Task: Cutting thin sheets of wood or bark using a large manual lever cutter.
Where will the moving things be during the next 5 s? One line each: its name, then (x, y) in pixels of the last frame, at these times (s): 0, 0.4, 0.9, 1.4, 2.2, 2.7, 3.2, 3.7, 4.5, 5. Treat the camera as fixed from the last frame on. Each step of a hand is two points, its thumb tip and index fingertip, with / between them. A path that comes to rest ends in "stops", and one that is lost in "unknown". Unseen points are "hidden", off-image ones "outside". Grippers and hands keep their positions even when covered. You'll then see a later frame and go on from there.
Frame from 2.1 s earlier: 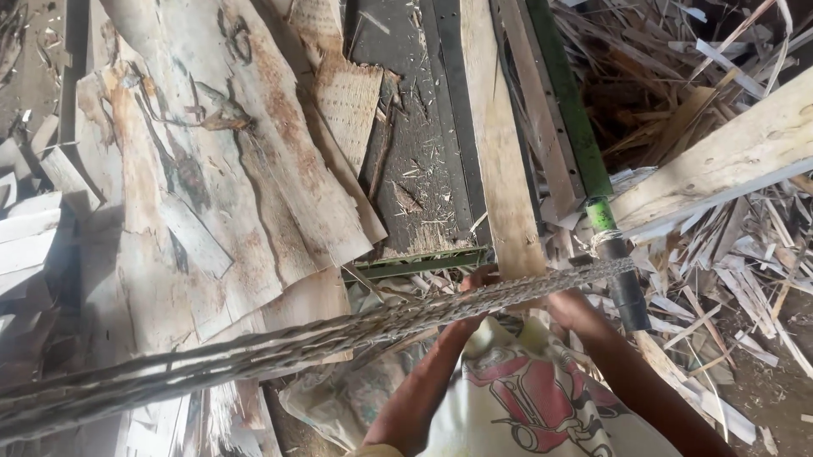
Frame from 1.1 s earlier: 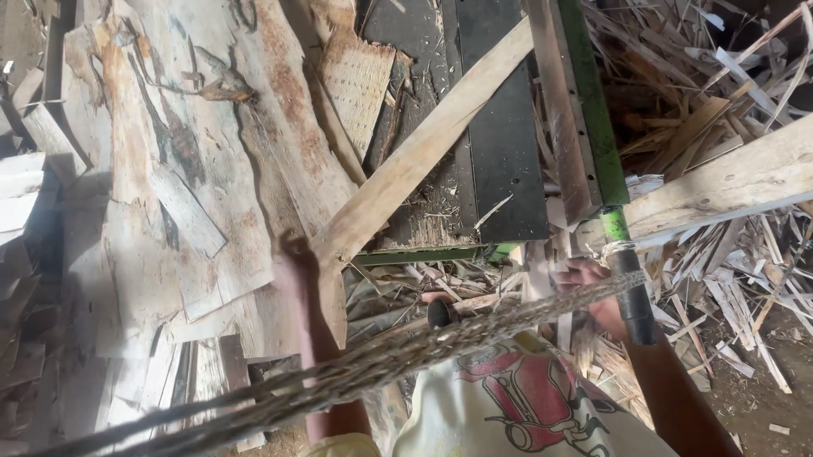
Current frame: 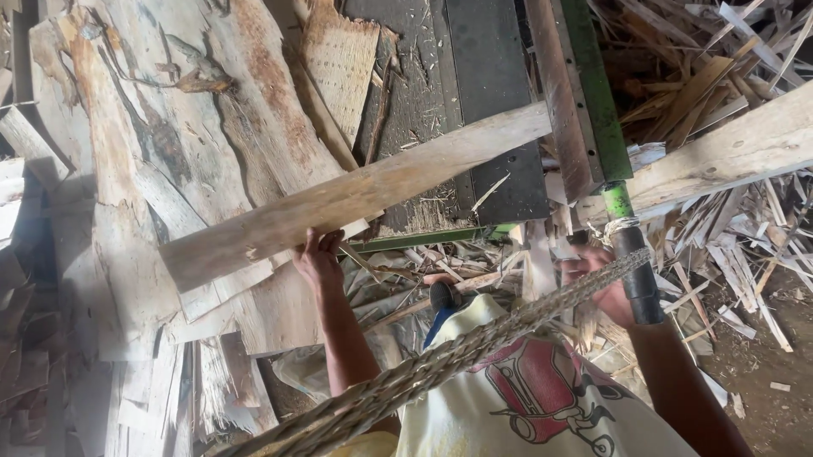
long narrow wood strip: (362, 193) (360, 161) (362, 163) (380, 159) (398, 170) (422, 164) (261, 231) hidden hidden hidden
green cutter lever with blade and black handle: (594, 133) (596, 133) (596, 142) (617, 144) (590, 125) (586, 101) hidden hidden hidden hidden
large split veneer sheet with dark streak: (216, 133) (216, 133) (216, 133) (216, 133) (216, 133) (216, 133) (216, 133) (216, 133) (203, 143) (216, 130)
left hand: (309, 230)/(309, 228) (326, 181)/(315, 173) (311, 190)/(302, 186) (333, 179)/(330, 178) (451, 235)/(450, 227) (431, 273)/(429, 261) (365, 328)/(354, 310) (253, 288)/(249, 279) (265, 289)/(285, 293) (253, 289)/(276, 285)
right hand: (610, 273)/(586, 250) (607, 287)/(616, 250) (615, 286)/(635, 240) (631, 287)/(645, 252) (614, 283)/(622, 273) (674, 259)/(624, 251) (571, 293)/(561, 293) (414, 286)/(411, 281) (393, 237)/(403, 211) (388, 222)/(404, 198)

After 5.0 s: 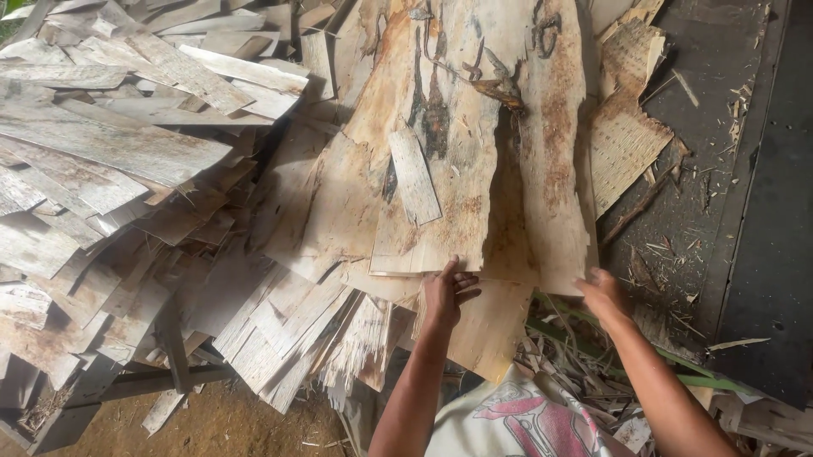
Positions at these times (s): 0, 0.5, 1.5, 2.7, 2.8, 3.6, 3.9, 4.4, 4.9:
large split veneer sheet with dark streak: (476, 121) (480, 129) (476, 139) (427, 177) (423, 171) (430, 181) stops
dark brown bark scrap: (498, 93) (498, 93) (498, 93) (498, 93) (498, 93) (498, 93) (440, 142) (447, 141) hidden
left hand: (454, 258)/(466, 267) (445, 270)/(453, 276) (465, 275)/(465, 275) (364, 302)/(322, 314) (374, 297)/(331, 301) (432, 258)/(404, 239) (431, 253)/(400, 235) (407, 220)/(379, 208) (408, 220)/(379, 208)
right hand: (572, 278)/(593, 268) (588, 281)/(584, 283) (576, 286)/(590, 277) (505, 341)/(509, 328) (511, 329)/(518, 318) (448, 172)/(469, 134) (450, 173)/(468, 134) (457, 167)/(459, 157) (729, 129)/(737, 119)

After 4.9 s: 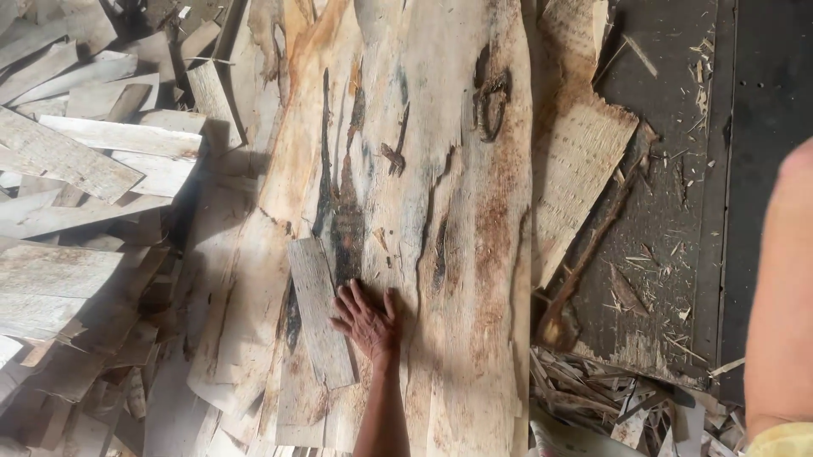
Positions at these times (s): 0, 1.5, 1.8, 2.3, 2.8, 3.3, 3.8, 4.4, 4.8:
large split veneer sheet with dark streak: (406, 216) (406, 216) (406, 216) (406, 216) (406, 216) (406, 216) (407, 241) (422, 255) (403, 253)
short pale rectangular wood strip: (321, 312) (321, 312) (321, 312) (291, 311) (345, 361) hidden hidden hidden hidden
left hand: (387, 290)/(349, 281) (393, 304)/(356, 298) (386, 296)/(349, 291) (326, 352)/(315, 358) (365, 413)/(376, 395) (325, 436)/(296, 435) outside outside/(311, 455) (334, 440)/(344, 419)
right hand: (783, 113)/(791, 93) (594, 231)/(588, 225) (505, 360)/(504, 343) (512, 399)/(508, 380) (401, 418)/(399, 404) (124, 333)/(145, 255) (496, 355)/(517, 319) (513, 378)/(520, 351) (415, 388)/(433, 341)

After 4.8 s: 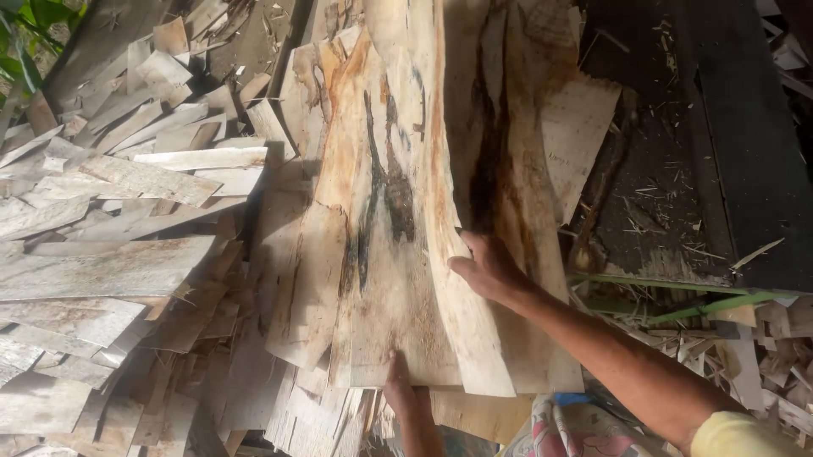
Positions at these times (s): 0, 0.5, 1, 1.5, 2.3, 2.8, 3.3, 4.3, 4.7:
large split veneer sheet with dark streak: (432, 203) (445, 197) (460, 172) (504, 110) (547, 160) (613, 177) (656, 197) (645, 195) (660, 194)
left hand: (392, 353)/(399, 343) (384, 354)/(394, 342) (408, 313)/(407, 304) (507, 261)/(499, 216) (480, 304)/(485, 302) (536, 333)/(531, 318) (625, 414)/(605, 385) (564, 330)/(553, 327) (591, 317)/(583, 294)
right hand: (452, 260)/(462, 231) (553, 255)/(544, 248) (553, 255)/(551, 245) (540, 209)/(538, 212) (641, 275)/(659, 266) (733, 292)/(758, 291) (804, 338)/(802, 311) outside outside

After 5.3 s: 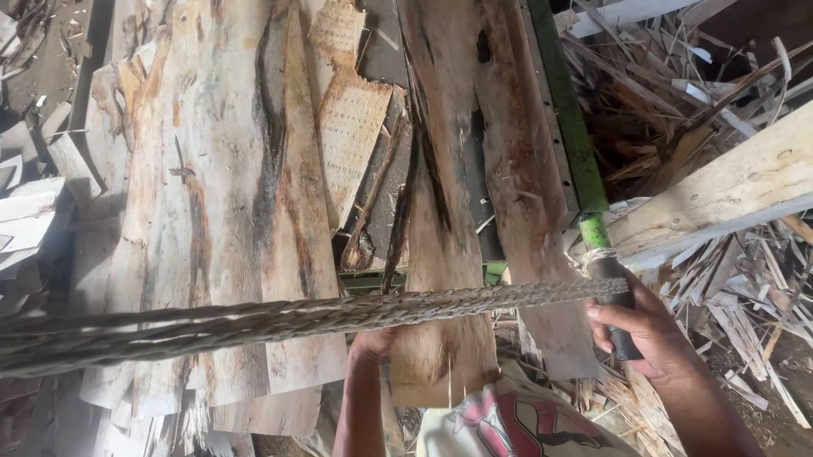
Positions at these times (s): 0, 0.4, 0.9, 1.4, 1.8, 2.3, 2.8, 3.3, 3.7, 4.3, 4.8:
green cutter lever with blade and black handle: (574, 163) (570, 164) (564, 160) (552, 162) (563, 163) (548, 172) (564, 173) (577, 168) stops
large split veneer sheet with dark streak: (464, 197) (464, 196) (478, 191) (473, 171) (475, 163) (482, 161) (470, 175) (475, 189) (479, 197) (480, 184) (464, 187)
left hand: (415, 312)/(421, 301) (408, 309)/(419, 301) (419, 307)/(427, 289) (421, 270)/(436, 255) (443, 243)/(434, 227) (444, 241)/(434, 234) (433, 263)/(432, 261) (420, 272)/(399, 256) (473, 201)/(441, 186) (463, 179)/(455, 184) (494, 216)/(463, 203)
right hand: (594, 314)/(592, 271) (588, 316)/(589, 275) (590, 314)/(589, 269) (577, 316)/(578, 281) (603, 316)/(599, 282) (559, 312)/(568, 296) (581, 318)/(585, 293) (537, 338)/(530, 340) (533, 359)/(529, 356) (541, 381)/(536, 374) (526, 360)/(523, 350)

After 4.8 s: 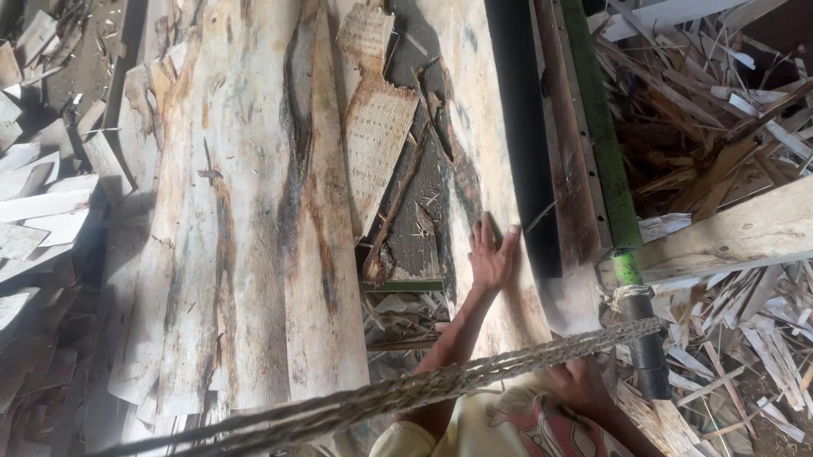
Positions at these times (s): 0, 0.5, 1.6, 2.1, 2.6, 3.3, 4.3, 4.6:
large split veneer sheet with dark streak: (485, 197) (534, 175) (468, 221) (463, 228) (457, 221) (464, 244) (467, 236) (468, 240)
left hand: (516, 230)/(483, 213) (497, 224)/(525, 198) (431, 342)/(434, 320) (430, 369)/(430, 328) (426, 370)/(426, 334) (435, 360)/(429, 320) (448, 354)/(442, 338) (452, 356)/(452, 335)
right hand: (544, 376)/(541, 367) (545, 373)/(545, 348) (496, 284)/(510, 257) (480, 189)/(509, 164) (479, 178)/(491, 158) (517, 243)/(542, 224) (511, 287)/(515, 285) (526, 305)/(558, 287)

